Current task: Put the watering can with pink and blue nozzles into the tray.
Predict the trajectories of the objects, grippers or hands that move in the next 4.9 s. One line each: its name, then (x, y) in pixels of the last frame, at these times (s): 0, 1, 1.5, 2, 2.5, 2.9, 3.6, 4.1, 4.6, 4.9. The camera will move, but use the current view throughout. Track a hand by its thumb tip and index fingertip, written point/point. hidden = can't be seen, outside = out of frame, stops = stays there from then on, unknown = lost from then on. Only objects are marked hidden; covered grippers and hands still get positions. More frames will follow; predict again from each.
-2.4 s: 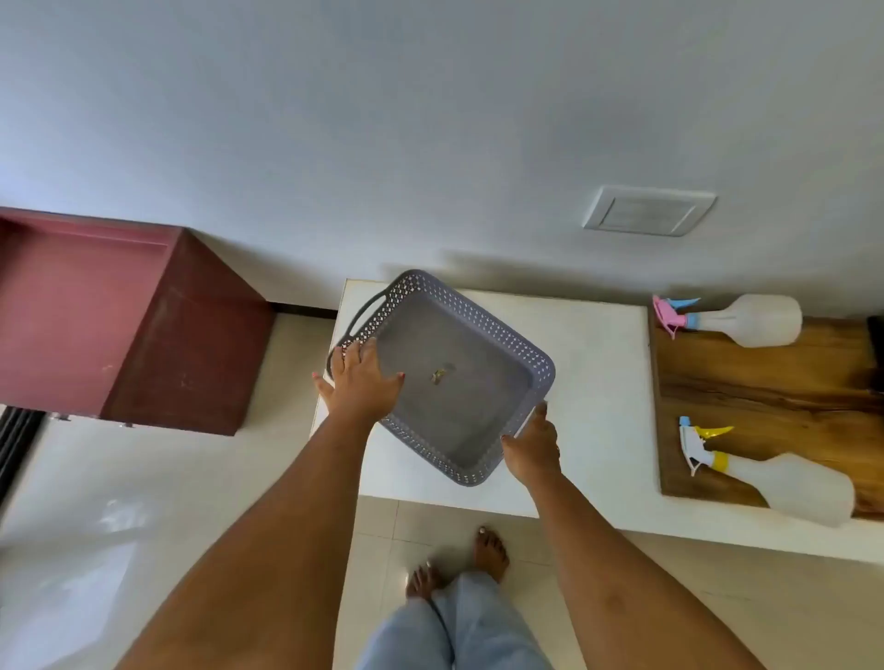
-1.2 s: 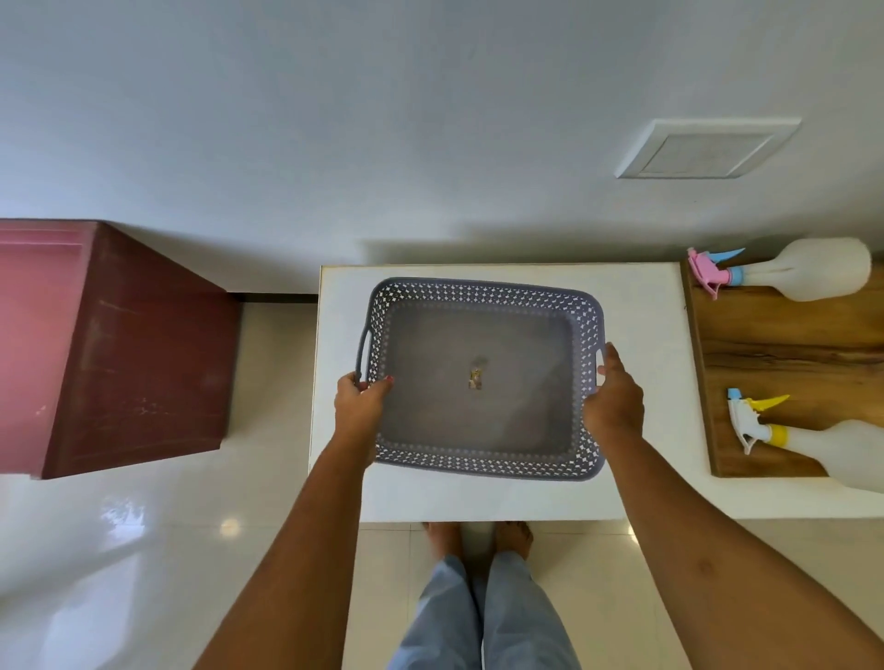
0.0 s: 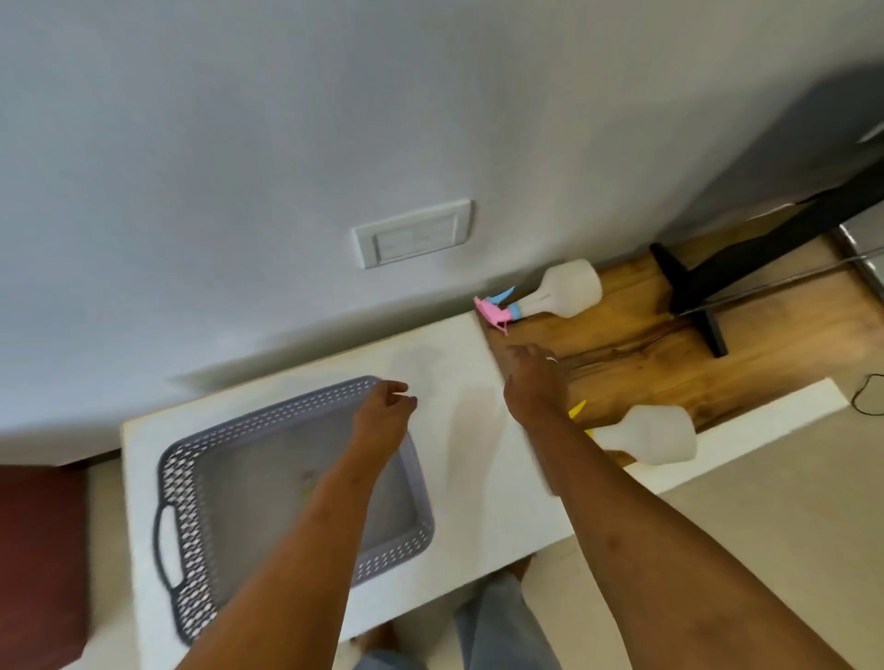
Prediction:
spray bottle with pink head and blue trigger: (550, 294) (516, 300) (264, 453) (190, 490) (199, 482) stops
spray bottle with yellow trigger and blue tip: (638, 435) (638, 435) (638, 435) (638, 435) (638, 435) (638, 435) (638, 438) (424, 425) (211, 568) (203, 572)
left hand: (409, 400)/(407, 390) (464, 348)/(453, 332) (248, 498)/(237, 465) (180, 530)/(171, 492) (195, 531)/(182, 505) (393, 487)/(390, 462) (571, 456)/(565, 444) (407, 451)/(396, 425) (190, 601)/(166, 575) (190, 592)/(159, 575)
right hand: (514, 370)/(511, 344) (492, 311)/(488, 286) (256, 465)/(253, 431) (177, 505)/(169, 484) (192, 503)/(194, 452) (440, 432)/(442, 395) (607, 439)/(600, 425) (405, 434)/(409, 401) (187, 600)/(182, 554) (182, 595)/(179, 556)

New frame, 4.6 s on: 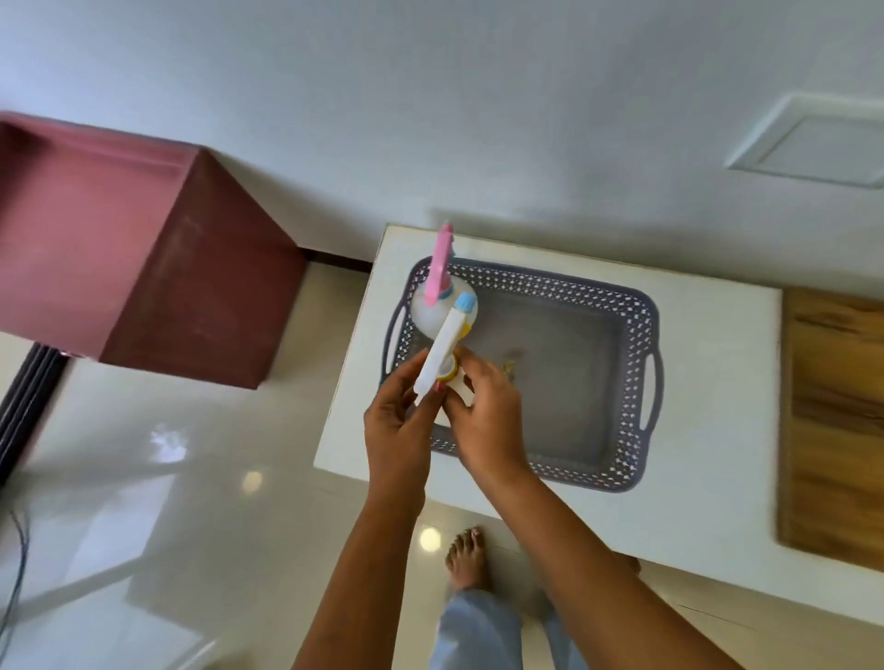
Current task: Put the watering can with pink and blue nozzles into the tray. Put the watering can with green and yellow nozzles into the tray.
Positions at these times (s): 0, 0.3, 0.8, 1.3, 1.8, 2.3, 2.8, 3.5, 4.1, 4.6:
spray bottle with yellow trigger and blue tip: (449, 373) (428, 374) stops
left hand: (444, 385)/(433, 351) (430, 380)/(415, 350) (423, 381)/(408, 354) (411, 425)/(388, 397) outside/(215, 658) outside outside outside outside outside
right hand: (435, 383)/(444, 343) (418, 379)/(425, 346) (411, 380)/(418, 351) (433, 415)/(459, 396) (304, 623)/(307, 615) outside outside outside outside outside

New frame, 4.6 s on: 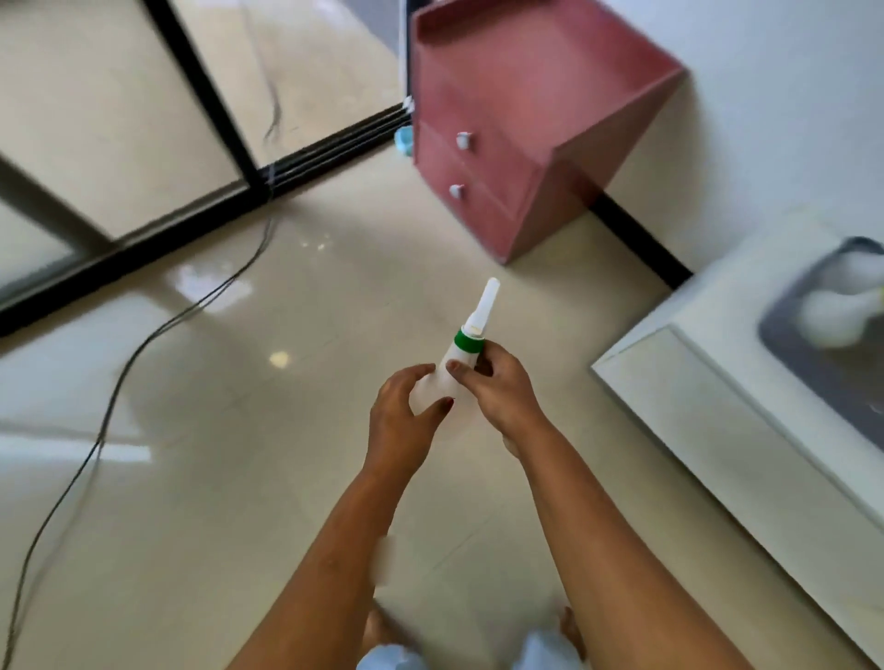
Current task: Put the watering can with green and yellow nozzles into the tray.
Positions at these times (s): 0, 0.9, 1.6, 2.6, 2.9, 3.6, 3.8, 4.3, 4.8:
spray bottle with green trigger and collar: (450, 376) outside outside outside outside outside stops
left hand: (449, 395)/(436, 363) outside outside outside outside outside outside (791, 472)/(792, 448) (563, 625)/(554, 588)
right hand: (449, 359)/(454, 344) outside outside outside outside outside outside (856, 450)/(867, 427) (609, 557)/(594, 523)

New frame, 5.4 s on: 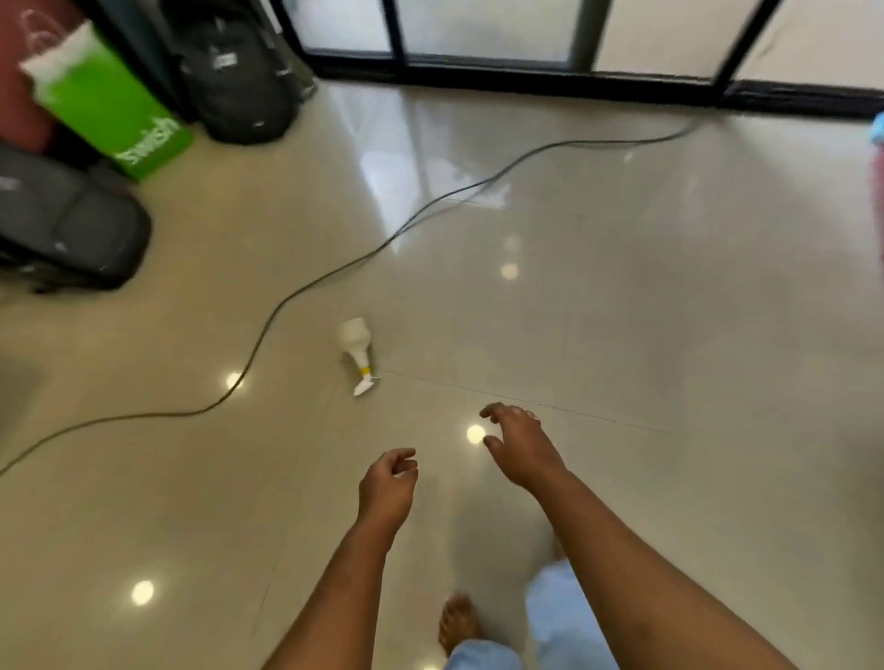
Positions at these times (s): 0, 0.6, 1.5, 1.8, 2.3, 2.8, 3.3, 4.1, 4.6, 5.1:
spray bottle with white head and yellow collar: (358, 347) (358, 347) (362, 340) (381, 341) (414, 306) (643, 335) outside outside outside outside
left hand: (410, 471)/(417, 452) (322, 391)/(326, 385) (341, 379)/(341, 374) (326, 378)/(322, 368) (399, 277)/(403, 272) (636, 286)/(651, 277) outside outside outside outside
right hand: (487, 435)/(482, 410) (361, 362)/(347, 359) (360, 355)/(360, 353) (371, 349)/(366, 343) (407, 273)/(415, 273) (673, 295)/(671, 296) outside outside outside outside

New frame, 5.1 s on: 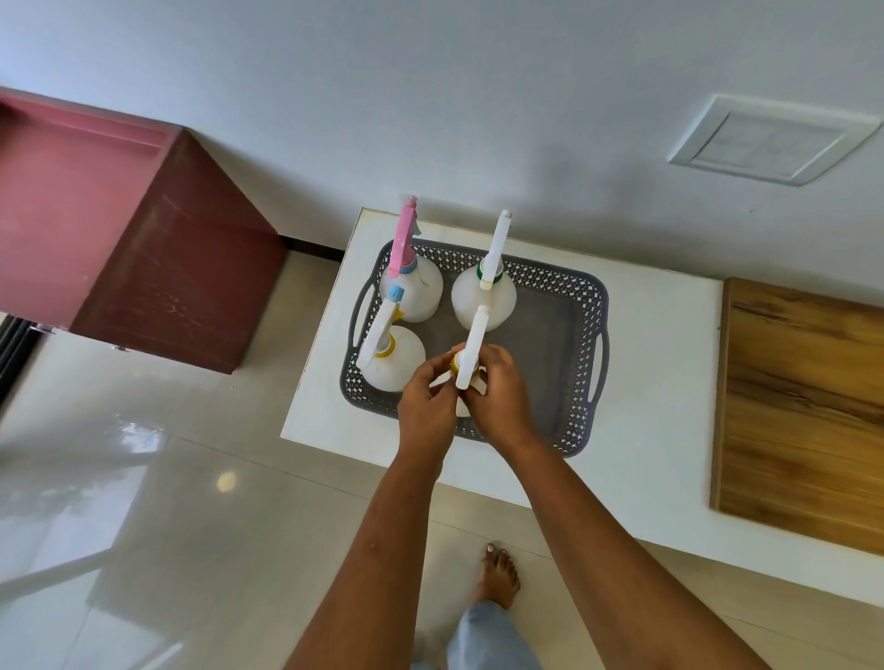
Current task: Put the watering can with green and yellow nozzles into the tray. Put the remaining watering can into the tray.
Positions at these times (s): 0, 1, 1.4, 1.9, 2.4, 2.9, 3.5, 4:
left hand: (456, 369)/(454, 351) (455, 406)/(428, 380) (471, 470)/(469, 446) outside outside outside outside outside
right hand: (450, 370)/(459, 347) (476, 406)/(496, 346) (514, 437)/(546, 389) outside outside outside outside outside

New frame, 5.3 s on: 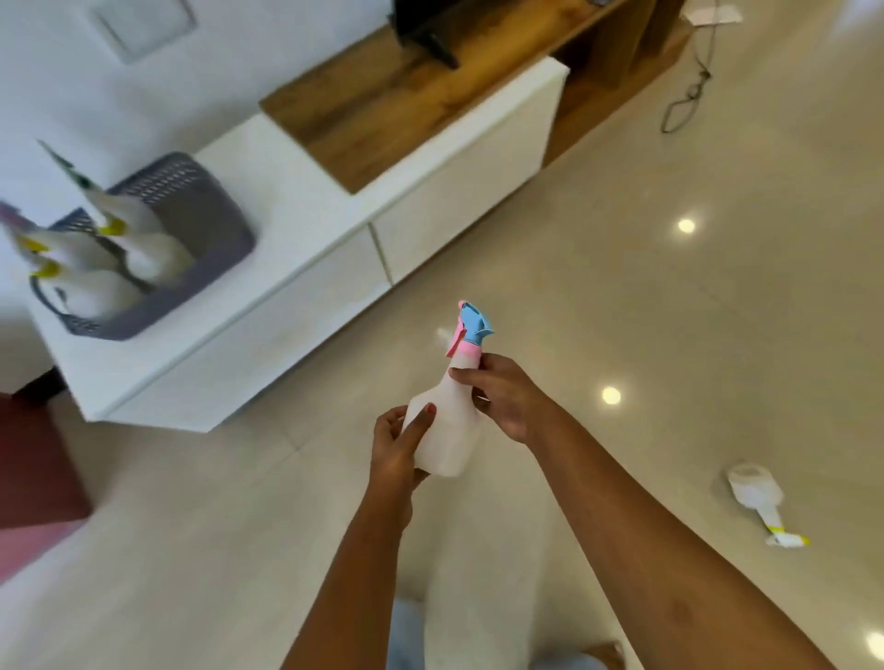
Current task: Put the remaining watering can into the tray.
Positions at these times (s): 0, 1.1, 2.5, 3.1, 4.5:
spray bottle with blue head and pink trigger: (449, 407) (141, 167) (145, 165) (150, 166) hidden
left hand: (430, 407)/(411, 407) (156, 203)/(153, 206) (164, 188)/(154, 200) (171, 191)/(166, 199) (445, 376)/(452, 364)
right hand: (450, 372)/(450, 361) (136, 165)/(144, 145) (140, 168)/(140, 151) (161, 182)/(166, 139) (479, 372)/(483, 354)

